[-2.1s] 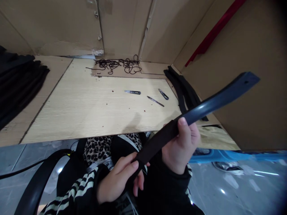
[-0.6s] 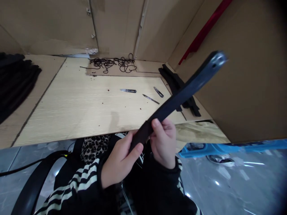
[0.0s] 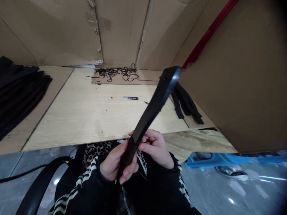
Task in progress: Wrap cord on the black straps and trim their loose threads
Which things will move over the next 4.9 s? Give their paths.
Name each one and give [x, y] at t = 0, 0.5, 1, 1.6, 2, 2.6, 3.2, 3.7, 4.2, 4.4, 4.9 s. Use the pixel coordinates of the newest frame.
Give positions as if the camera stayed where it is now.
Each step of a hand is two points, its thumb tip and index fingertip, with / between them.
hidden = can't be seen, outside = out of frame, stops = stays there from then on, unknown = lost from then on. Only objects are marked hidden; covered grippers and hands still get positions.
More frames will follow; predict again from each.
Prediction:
black curved strap: [136, 139] [133, 137] [133, 137] [132, 138] [132, 138] [132, 136] [129, 136] [130, 136] [130, 136] [131, 137] [132, 144]
left hand: [128, 138]/[134, 160] [128, 140]/[134, 152] [128, 135]/[133, 148] [127, 135]/[133, 156] [129, 137]/[136, 147] [126, 136]/[135, 143] [123, 134]/[133, 155] [126, 136]/[134, 153] [123, 137]/[130, 160] [124, 136]/[133, 153] [125, 140]/[132, 158]
right hand: [135, 145]/[129, 135] [130, 145]/[131, 136] [130, 138]/[130, 132] [129, 142]/[133, 141] [129, 140]/[136, 139] [128, 144]/[131, 136] [130, 144]/[127, 141] [135, 150]/[140, 159] [129, 145]/[125, 141] [128, 142]/[128, 142] [132, 155]/[124, 141]

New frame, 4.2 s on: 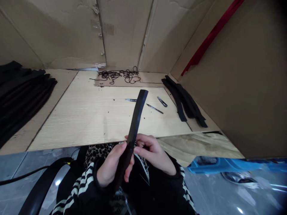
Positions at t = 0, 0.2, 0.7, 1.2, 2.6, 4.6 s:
black curved strap: [132, 139] [133, 140] [134, 147] [132, 141] [134, 139] [132, 143]
left hand: [125, 139]/[131, 164] [126, 139]/[135, 156] [127, 142]/[134, 161] [126, 140]/[136, 155] [126, 140]/[133, 151] [125, 138]/[133, 149]
right hand: [131, 148]/[127, 144] [130, 145]/[130, 145] [134, 158]/[126, 143] [131, 148]/[132, 147] [127, 147]/[132, 142] [130, 153]/[126, 143]

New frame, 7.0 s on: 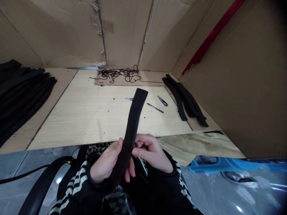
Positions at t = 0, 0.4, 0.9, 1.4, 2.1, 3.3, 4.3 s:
black curved strap: [129, 142] [130, 139] [119, 143] [111, 145] [100, 146] [109, 148] [114, 148]
black thread snips: [163, 101] [163, 101] [163, 101] [163, 101] [164, 98] hidden [88, 148]
left hand: [124, 136]/[138, 155] [138, 153]/[137, 147] [131, 145]/[128, 148] [125, 148]/[121, 153] [118, 150]/[111, 154] [123, 155]/[115, 153] [125, 153]/[123, 146]
right hand: [130, 151]/[128, 150] [124, 153]/[137, 148] [131, 148]/[131, 147] [156, 112]/[156, 110] [161, 101]/[165, 101] [126, 155]/[135, 151] [123, 156]/[129, 155]

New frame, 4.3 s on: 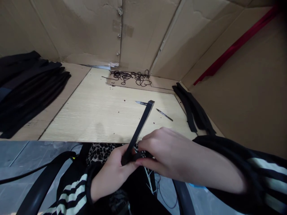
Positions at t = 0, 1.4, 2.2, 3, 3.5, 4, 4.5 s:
black curved strap: [128, 152] [122, 145] [124, 129] [103, 110] [111, 112] [112, 112] hidden
length of dark cord: hidden [110, 148] [138, 139] [150, 103] [145, 108] [146, 109] hidden
black thread snips: [141, 155] [159, 129] [163, 109] [171, 103] [171, 103] [170, 102] [159, 99]
left hand: [140, 158]/[137, 150] [136, 148]/[127, 152] [139, 130]/[129, 132] [107, 93]/[106, 94] [110, 85]/[113, 88] [111, 87]/[114, 90] unknown
right hand: [140, 162]/[145, 161] [151, 131]/[155, 130] [159, 109]/[160, 109] [175, 108]/[175, 112] [163, 108]/[162, 107] [163, 108]/[162, 108] [153, 113]/[148, 112]

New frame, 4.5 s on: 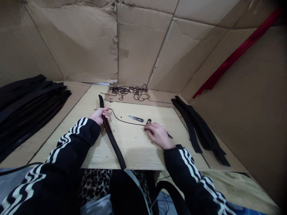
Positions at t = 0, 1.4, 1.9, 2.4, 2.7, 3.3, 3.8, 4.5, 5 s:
black curved strap: hidden [115, 117] [123, 117] [124, 116] [125, 124] [126, 137] [125, 150] [125, 163] [124, 166]
length of dark cord: hidden [160, 132] hidden hidden hidden [156, 136] stops
thin flat metal blade tool: [168, 134] [177, 112] [135, 126] [141, 126] [151, 133] [157, 144] [143, 155] [143, 157] [163, 178]
right hand: [150, 131]/[144, 129] [176, 112]/[174, 112] [127, 124]/[116, 110] [127, 122]/[123, 122] [129, 125]/[130, 126] [132, 137]/[137, 125] [123, 149]/[127, 142] [142, 157]/[141, 141] [161, 174]/[146, 159]

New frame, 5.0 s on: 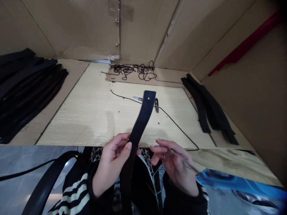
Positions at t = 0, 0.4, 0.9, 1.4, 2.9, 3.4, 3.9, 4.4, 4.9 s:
thin flat metal blade tool: [180, 157] [180, 150] [173, 145] [168, 140] [149, 136] [154, 129] [155, 132] [146, 136] [143, 140]
left hand: [134, 140]/[135, 136] [135, 143]/[138, 139] [136, 143]/[139, 139] [137, 144]/[140, 138] [137, 145]/[140, 138] [135, 144]/[139, 140] [131, 143]/[137, 142] [131, 144]/[134, 143] [131, 143]/[134, 142]
right hand: [176, 153]/[157, 138] [149, 148]/[151, 146] [144, 147]/[144, 146] [143, 146]/[144, 146] [149, 127]/[151, 127] [156, 119]/[156, 120] [159, 120]/[159, 121] [146, 127]/[149, 129] [142, 133]/[144, 136]

